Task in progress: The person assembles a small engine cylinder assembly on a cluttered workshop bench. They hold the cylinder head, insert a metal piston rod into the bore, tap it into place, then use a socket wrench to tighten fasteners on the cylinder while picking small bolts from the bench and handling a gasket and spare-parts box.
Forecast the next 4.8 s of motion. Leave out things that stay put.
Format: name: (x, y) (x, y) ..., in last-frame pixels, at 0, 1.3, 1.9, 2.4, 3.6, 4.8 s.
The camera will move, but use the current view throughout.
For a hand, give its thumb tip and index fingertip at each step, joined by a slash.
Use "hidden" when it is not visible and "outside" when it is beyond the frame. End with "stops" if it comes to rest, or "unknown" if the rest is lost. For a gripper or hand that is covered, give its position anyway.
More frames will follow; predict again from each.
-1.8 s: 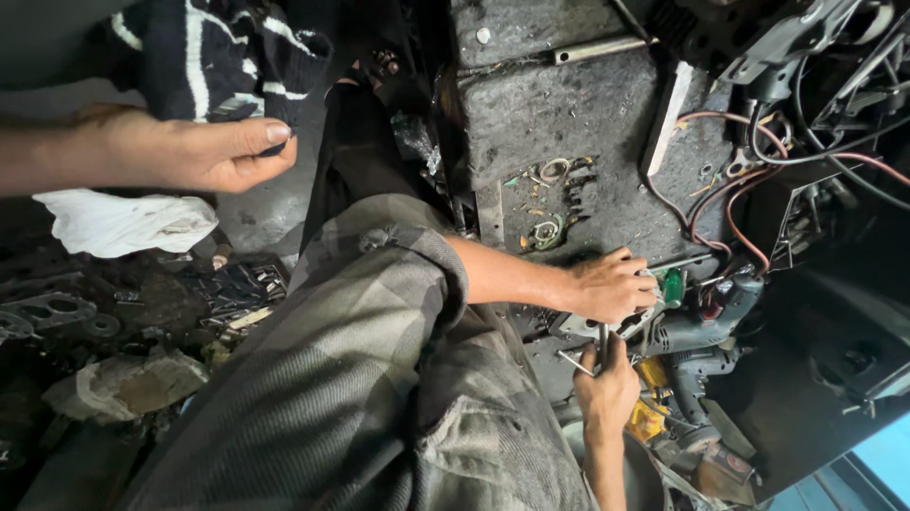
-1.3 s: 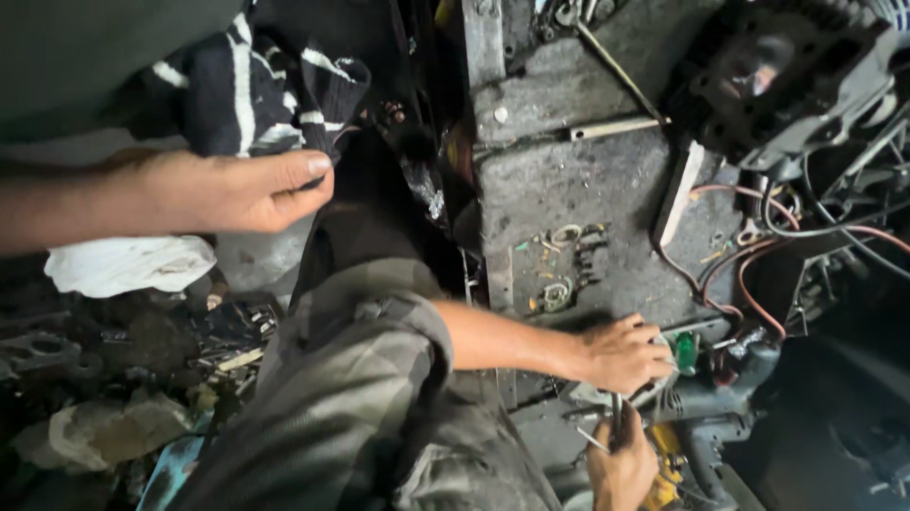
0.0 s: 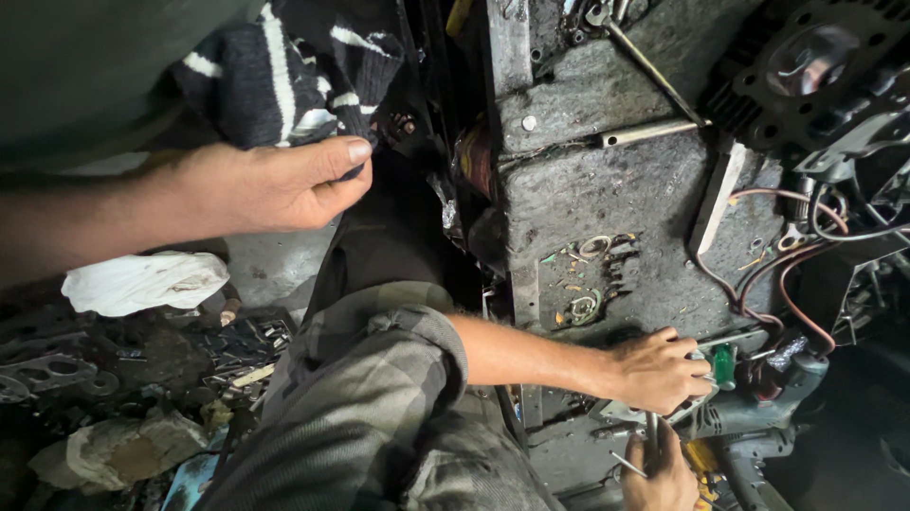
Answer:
finned aluminium cylinder head: (677, 405) (634, 432) (658, 435) (652, 440) (636, 435) (641, 444)
steel T-handle wrench: (653, 433) (613, 454) (632, 459) (607, 475) (638, 501) (637, 503)
left hand: (682, 394)/(690, 393) (638, 420)/(640, 418) (661, 419)/(679, 407) (654, 417)/(671, 409) (641, 410)/(659, 403) (636, 422)/(648, 422)
right hand: (632, 440)/(659, 419) (593, 454)/(617, 437) (605, 457)/(634, 434) (602, 457)/(618, 452) (636, 504)/(635, 485) outside

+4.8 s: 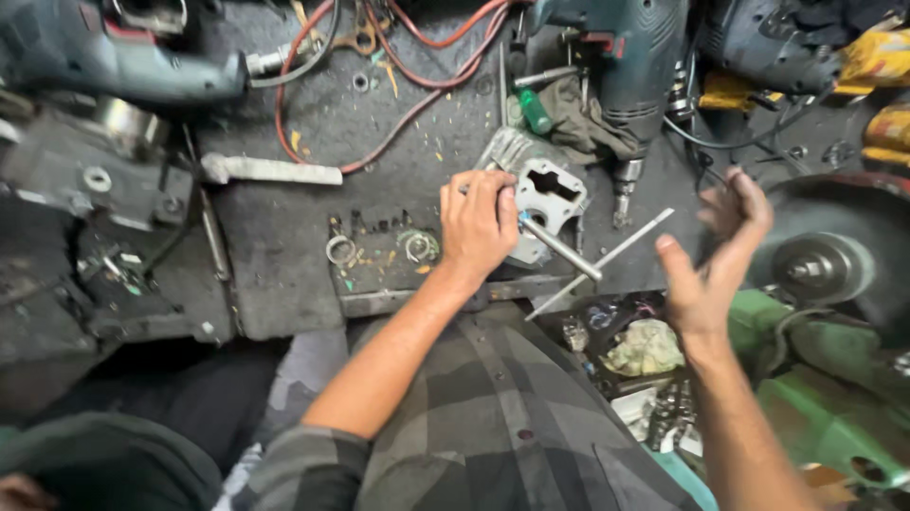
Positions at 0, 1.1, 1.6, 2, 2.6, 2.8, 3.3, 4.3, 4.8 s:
steel T-handle wrench: (566, 253) (566, 253) (564, 256) (562, 253) (564, 245) (554, 243) (546, 247) (550, 246) (566, 247)
left hand: (510, 192)/(511, 180) (505, 190)/(488, 161) (501, 193)/(497, 169) (502, 201)/(496, 174) (499, 188)/(495, 169) (500, 187)/(496, 168) (505, 207)/(497, 181) (504, 202)/(497, 177) (502, 190)/(494, 168)
right hand: (648, 239)/(684, 177) (636, 263)/(676, 208) (557, 271)/(556, 237) (561, 251)/(539, 241) (615, 249)/(595, 233) (580, 268)/(571, 236) (551, 270)/(547, 242) (562, 279)/(560, 240) (609, 226)/(606, 198)

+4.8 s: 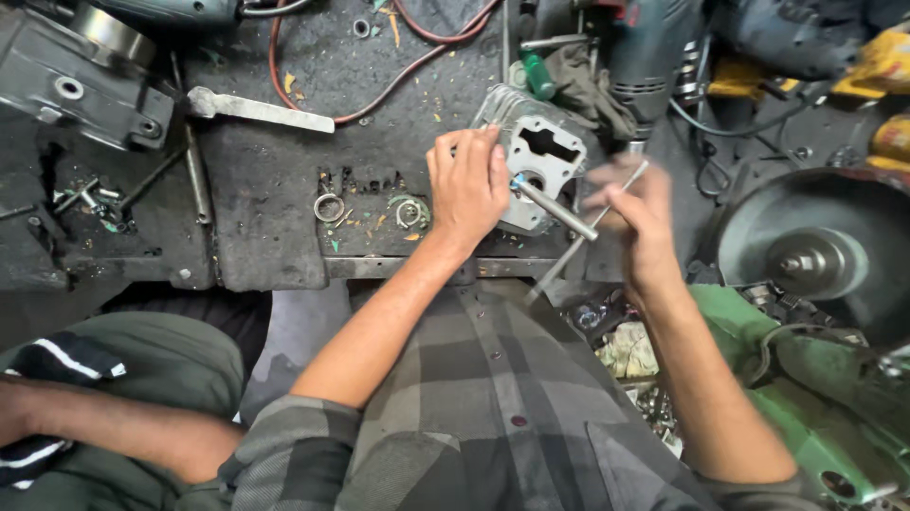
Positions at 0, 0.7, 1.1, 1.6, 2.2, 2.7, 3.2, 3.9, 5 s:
steel T-handle wrench: (562, 213) (546, 218) (558, 219) (565, 223) (542, 218) (554, 218) (562, 222) (559, 226) (546, 229)
left hand: (500, 151)/(495, 127) (505, 167)/(499, 138) (500, 157)/(496, 129) (498, 148)/(494, 125) (504, 172)/(499, 143) (494, 153)/(491, 131) (494, 147)/(489, 129) (503, 173)/(496, 139) (505, 182)/(497, 148)
right hand: (608, 192)/(608, 164) (558, 246)/(555, 212) (572, 198)/(544, 195) (616, 231)/(650, 176) (554, 257)/(556, 219) (592, 186)/(569, 180) (600, 239)/(592, 187) (555, 222)/(535, 211) (547, 247)/(557, 235)

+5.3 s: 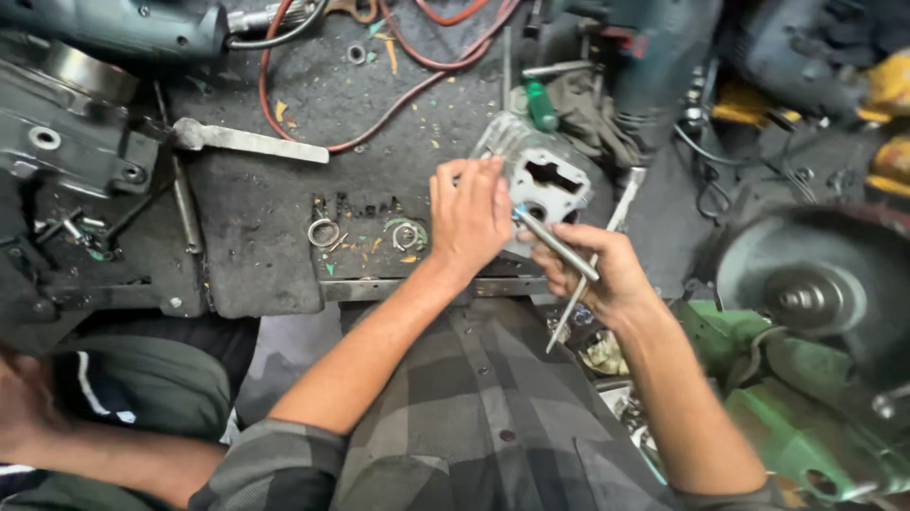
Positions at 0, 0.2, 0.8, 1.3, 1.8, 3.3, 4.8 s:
finned aluminium cylinder head: (537, 180) (538, 187) (542, 185) (536, 190) (534, 190) (532, 168) (528, 225)
steel T-handle wrench: (562, 248) (564, 252) (546, 250) (562, 254) (556, 266) (563, 238) (531, 294)
left hand: (501, 185)/(496, 160) (498, 179)/(497, 157) (505, 193)/(500, 167) (498, 183)/(495, 160) (493, 192)/(491, 168) (502, 180)/(494, 152) (496, 217)/(496, 197)
right hand: (564, 237)/(549, 224) (623, 253)/(668, 195) (557, 283)/(548, 229) (604, 237)/(609, 199) (546, 263)/(545, 227) (540, 225)/(537, 236) (523, 319)/(527, 258)

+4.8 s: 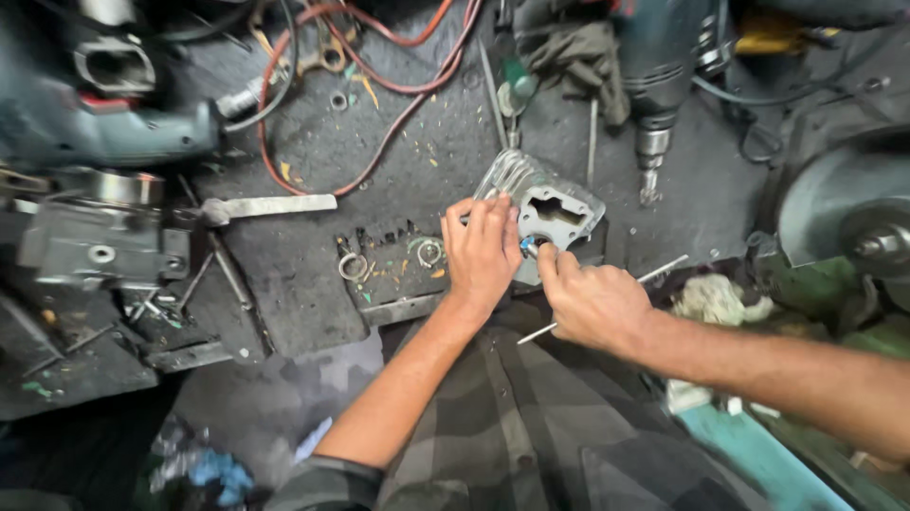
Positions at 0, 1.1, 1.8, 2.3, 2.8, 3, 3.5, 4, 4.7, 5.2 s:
left hand: (512, 211)/(507, 192) (506, 209)/(502, 188) (506, 204)/(503, 185) (509, 209)/(504, 186) (510, 205)/(504, 184) (506, 202)/(503, 182) (510, 222)/(507, 197) (511, 208)/(510, 186) (516, 234)/(515, 203) (510, 210)/(512, 188)
right hand: (564, 307)/(555, 244) (562, 278)/(549, 237) (613, 262)/(624, 206) (570, 289)/(553, 235) (570, 262)/(548, 242) (631, 294)/(659, 238) (564, 300)/(554, 252) (596, 276)/(604, 227) (561, 309)/(568, 264) (628, 290)/(664, 231)

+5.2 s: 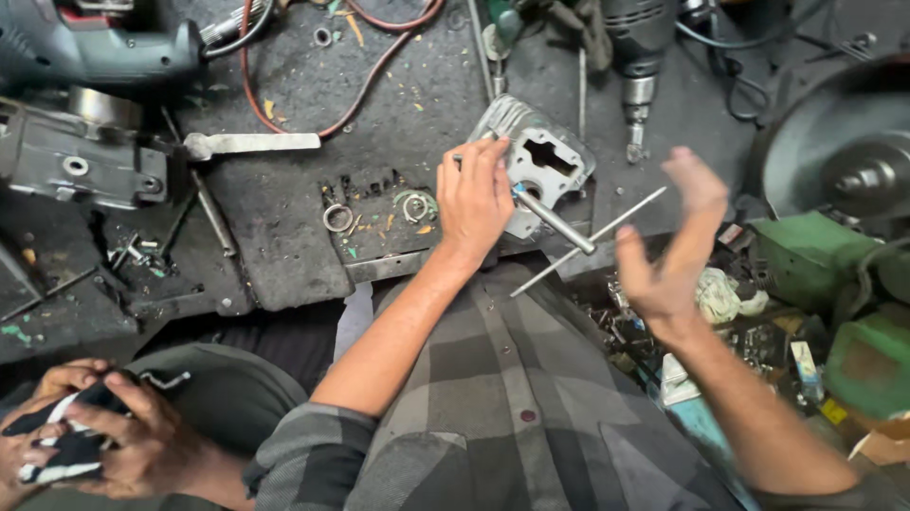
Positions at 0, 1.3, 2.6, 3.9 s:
finned aluminium cylinder head: (537, 160) (527, 164) (501, 162) (518, 142)
steel T-handle wrench: (557, 224) (647, 282) (719, 147) (719, 147)
dirty grey-olive rag: (572, 27) (572, 27) outside (508, 194)
left hand: (499, 164)/(501, 139) (492, 149)/(496, 133) (438, 250)/(437, 234) (477, 201)/(448, 145)
right hand: (612, 227)/(646, 162) (697, 328)/(670, 324) (548, 10)/outside (511, 202)/(508, 171)

